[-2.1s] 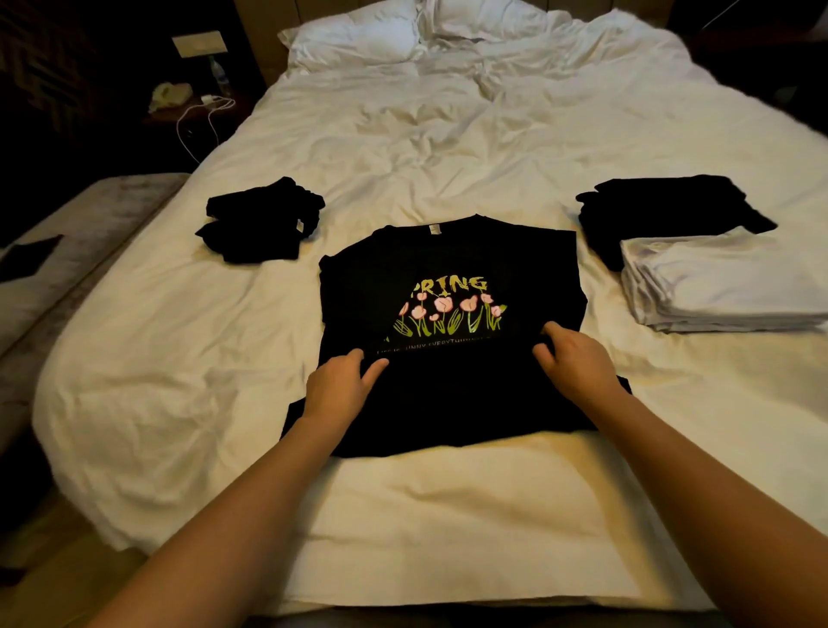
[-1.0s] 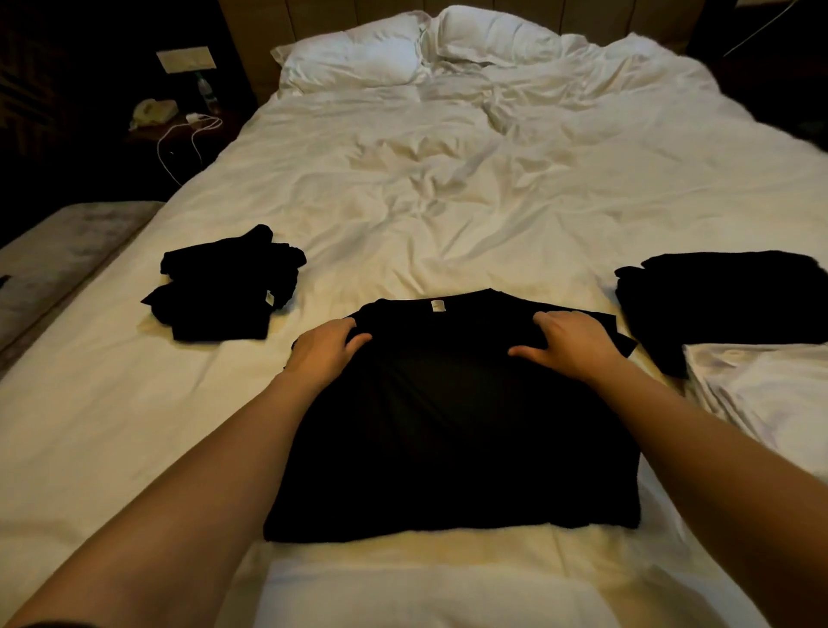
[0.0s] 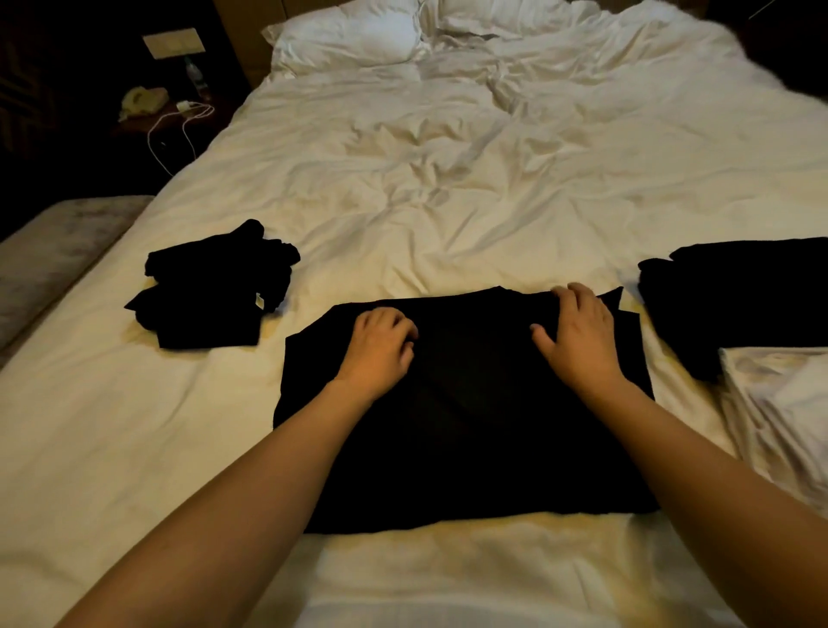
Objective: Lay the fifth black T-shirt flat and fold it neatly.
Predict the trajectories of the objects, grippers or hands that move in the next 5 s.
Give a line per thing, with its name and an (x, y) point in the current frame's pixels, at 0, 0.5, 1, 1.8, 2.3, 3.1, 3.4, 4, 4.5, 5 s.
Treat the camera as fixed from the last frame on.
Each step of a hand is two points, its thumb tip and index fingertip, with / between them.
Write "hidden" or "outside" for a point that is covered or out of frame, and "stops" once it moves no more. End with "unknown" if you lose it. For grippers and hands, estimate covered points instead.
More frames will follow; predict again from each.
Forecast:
black T-shirt with tulip print: (468, 408) (451, 392) (487, 390) (509, 399) (508, 401) (474, 394) (474, 394) (474, 394) (474, 394) (455, 402)
left hand: (408, 345)/(410, 333) (545, 382)/(543, 367) (604, 310)/(593, 286) (642, 297)/(625, 292) (633, 318)/(606, 319) (624, 351)/(603, 304) (565, 420)/(549, 374) (361, 493)/(350, 461) (303, 489)/(293, 487) (287, 502)/(270, 543)
right hand: (536, 327)/(558, 293) (626, 451)/(632, 454) (658, 494)/(666, 510) (673, 492)/(679, 518) (665, 497)/(662, 532) (703, 490)/(725, 495) (681, 491)/(698, 481) (426, 466)/(439, 453) (315, 389)/(325, 369) (320, 334)/(326, 331)

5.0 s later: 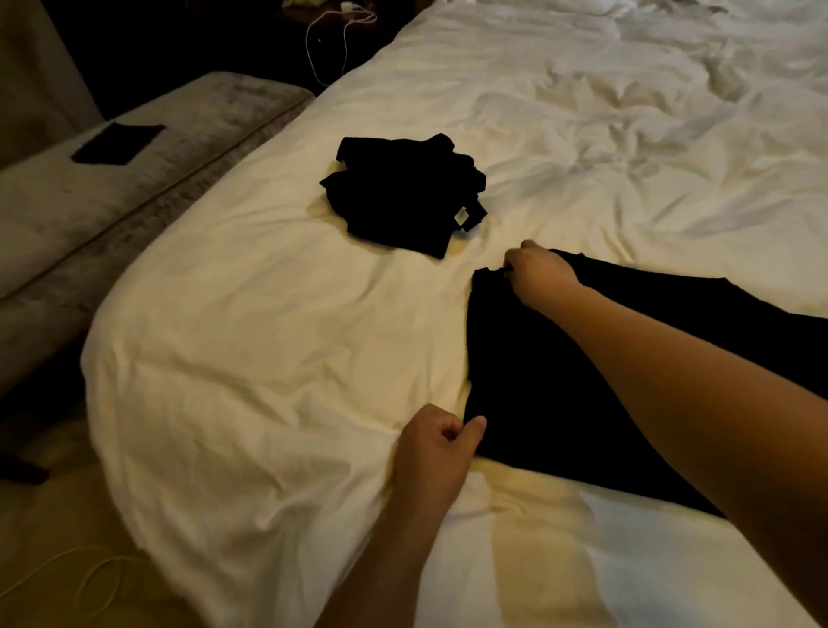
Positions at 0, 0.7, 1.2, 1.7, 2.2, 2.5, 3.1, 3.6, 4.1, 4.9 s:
black T-shirt with tulip print: (640, 382) (624, 385) (654, 379) (660, 387) (660, 387) (666, 386) (712, 435) (743, 516) (684, 460) (650, 430)
left hand: (475, 417)/(454, 448) (445, 430)/(437, 430) (439, 416)/(436, 408) (540, 477)/(559, 441) (534, 468)/(547, 437) (534, 461)/(547, 435) (563, 482)/(545, 466) (578, 488)/(545, 494) (577, 367)/(551, 383) (559, 340)/(539, 336)
right hand: (513, 270)/(514, 268) (486, 259)/(490, 261) (518, 306)/(520, 273) (691, 479)/(702, 466) (821, 539)/(814, 513) (814, 533)/(811, 502) outside outside outside (775, 397)/(803, 416)

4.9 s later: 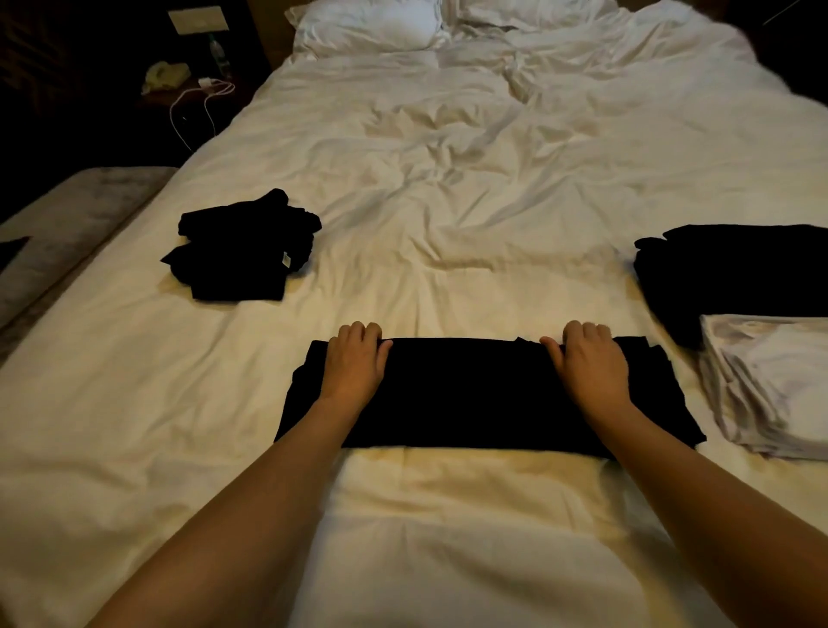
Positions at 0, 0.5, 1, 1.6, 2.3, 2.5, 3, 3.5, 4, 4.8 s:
black T-shirt with tulip print: (481, 395) (484, 396) (484, 396) (484, 396) (486, 399) (491, 398) (508, 396) (533, 412) (467, 394) (419, 398)
left hand: (384, 343)/(371, 344) (477, 385)/(459, 343) (391, 396)/(371, 348) (386, 403)/(353, 350) (655, 423)/(625, 380) (686, 384)/(629, 369) (672, 367)/(652, 366) (643, 334)/(641, 341) (423, 345)/(430, 343) (376, 381)/(328, 377)
right hand: (550, 341)/(575, 350) (461, 400)/(460, 349) (543, 395)/(557, 348) (581, 392)/(588, 351) (655, 421)/(680, 397) (664, 429)/(674, 451) (673, 425)/(691, 438) (633, 407)/(658, 396) (411, 408)/(423, 389) (396, 393)/(401, 394)

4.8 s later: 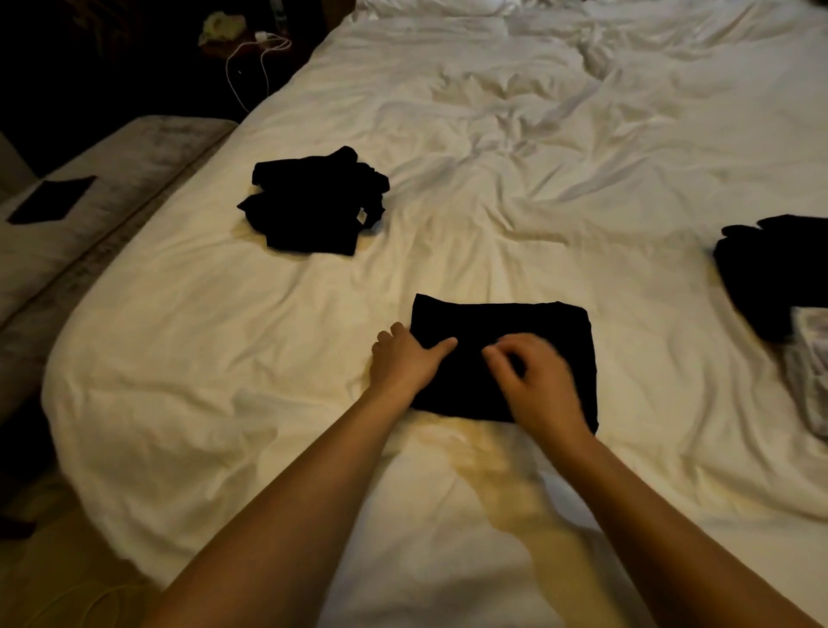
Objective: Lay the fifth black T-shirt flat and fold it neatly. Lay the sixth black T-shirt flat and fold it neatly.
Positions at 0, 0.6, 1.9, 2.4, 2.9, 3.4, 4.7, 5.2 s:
black T-shirt with tulip print: (498, 360) (502, 360) outside outside outside stops
black T-shirt with horse print: (321, 186) (321, 186) (321, 186) (321, 186) (321, 186) (321, 186) (330, 195) (357, 211)
left hand: (453, 340)/(401, 333) (434, 353)/(436, 357) outside (817, 248)/(758, 230) outside/(818, 225) (784, 234)/(745, 203) (319, 250)/(295, 214) (335, 244)/(318, 202)
right hand: (486, 350)/(487, 352) (564, 352)/(566, 350) outside outside outside outside (355, 208)/(369, 198) (396, 200)/(398, 209)

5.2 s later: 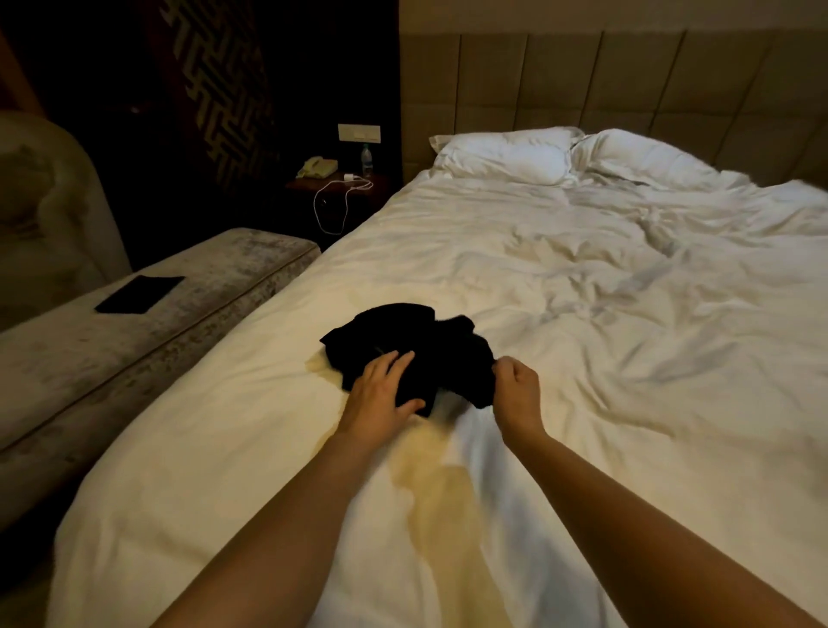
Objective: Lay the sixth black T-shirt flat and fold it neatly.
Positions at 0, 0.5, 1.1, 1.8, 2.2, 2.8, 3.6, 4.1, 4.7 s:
black T-shirt with horse print: (433, 356) (599, 484) (625, 498) (601, 582) (598, 589) (678, 426) (711, 374) (690, 393) (677, 399)
left hand: (419, 401)/(407, 354) (574, 455)/(567, 466) (722, 454)/(699, 484) outside/(772, 596) (781, 613)/(769, 604) outside outside outside/(751, 155) outside
right hand: (498, 372)/(505, 386) (757, 444)/(746, 462) outside outside outside outside unknown

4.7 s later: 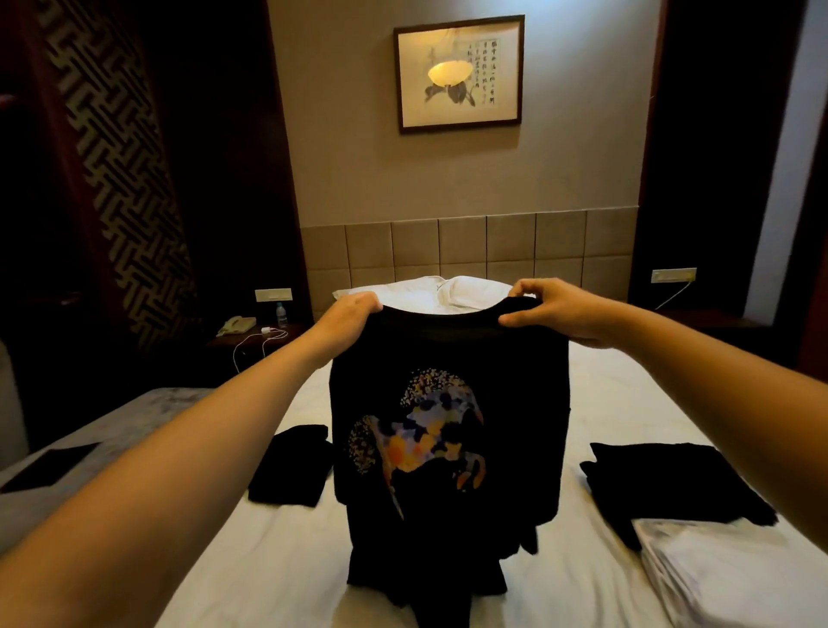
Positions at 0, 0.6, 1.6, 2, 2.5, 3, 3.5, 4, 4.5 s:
black T-shirt with horse print: (446, 447) (449, 431) (448, 438) (458, 444) (466, 461) (469, 359) (475, 445) (477, 584) outside
left hand: (378, 300)/(384, 315) (391, 301)/(381, 313) (398, 298)/(394, 324) (379, 318)/(377, 330) (393, 344)/(399, 349) (380, 234)/(380, 246) (374, 341)/(363, 358) (374, 405)/(355, 425) (378, 503)/(367, 521)
right hand: (503, 316)/(503, 313) (544, 287)/(547, 280) (537, 308)/(527, 315) (548, 335)/(545, 331) (546, 358)/(548, 358) (558, 232)/(557, 226) (581, 309)/(595, 336) (586, 390)/(597, 411) (535, 508)/(547, 524)

